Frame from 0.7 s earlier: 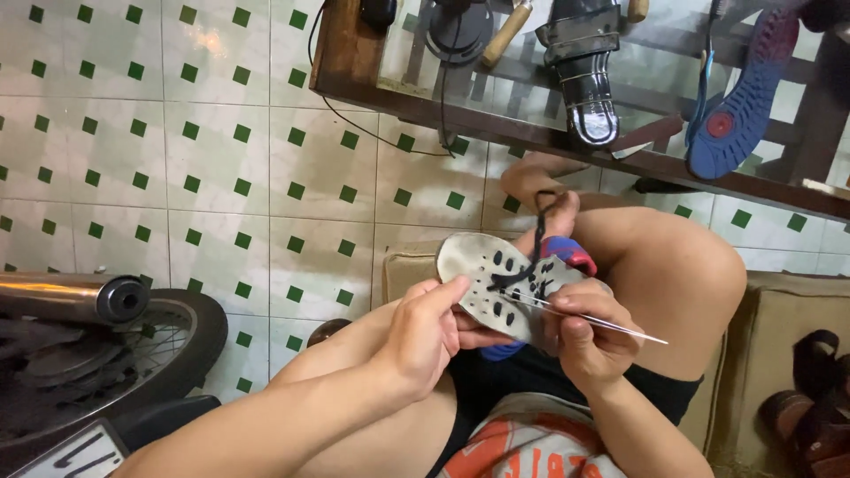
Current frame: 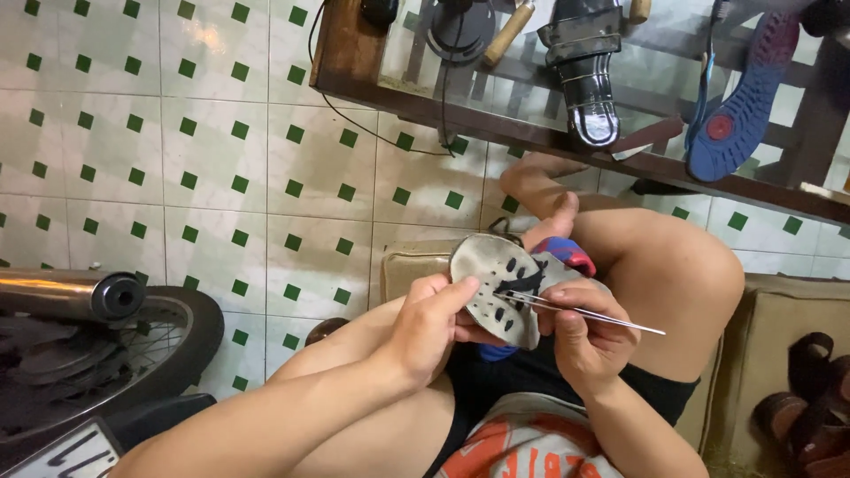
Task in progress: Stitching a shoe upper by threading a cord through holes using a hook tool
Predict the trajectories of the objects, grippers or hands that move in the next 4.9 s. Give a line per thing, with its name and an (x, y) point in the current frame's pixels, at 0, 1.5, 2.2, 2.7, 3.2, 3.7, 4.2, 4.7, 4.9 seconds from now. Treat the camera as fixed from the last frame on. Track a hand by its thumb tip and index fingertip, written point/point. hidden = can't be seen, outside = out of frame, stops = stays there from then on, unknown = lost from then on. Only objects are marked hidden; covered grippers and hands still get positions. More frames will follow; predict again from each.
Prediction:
long thin metal tweezer-like tool: (584, 313) (593, 321) (590, 327) (592, 329) (597, 333) (582, 338) (590, 341) (597, 345) (596, 345)
right hand: (565, 311)/(554, 299) (582, 318)/(566, 309) (579, 325)/(565, 311) (579, 317)/(569, 313) (583, 324)/(572, 313) (567, 326)/(561, 317) (582, 332)/(573, 321) stops

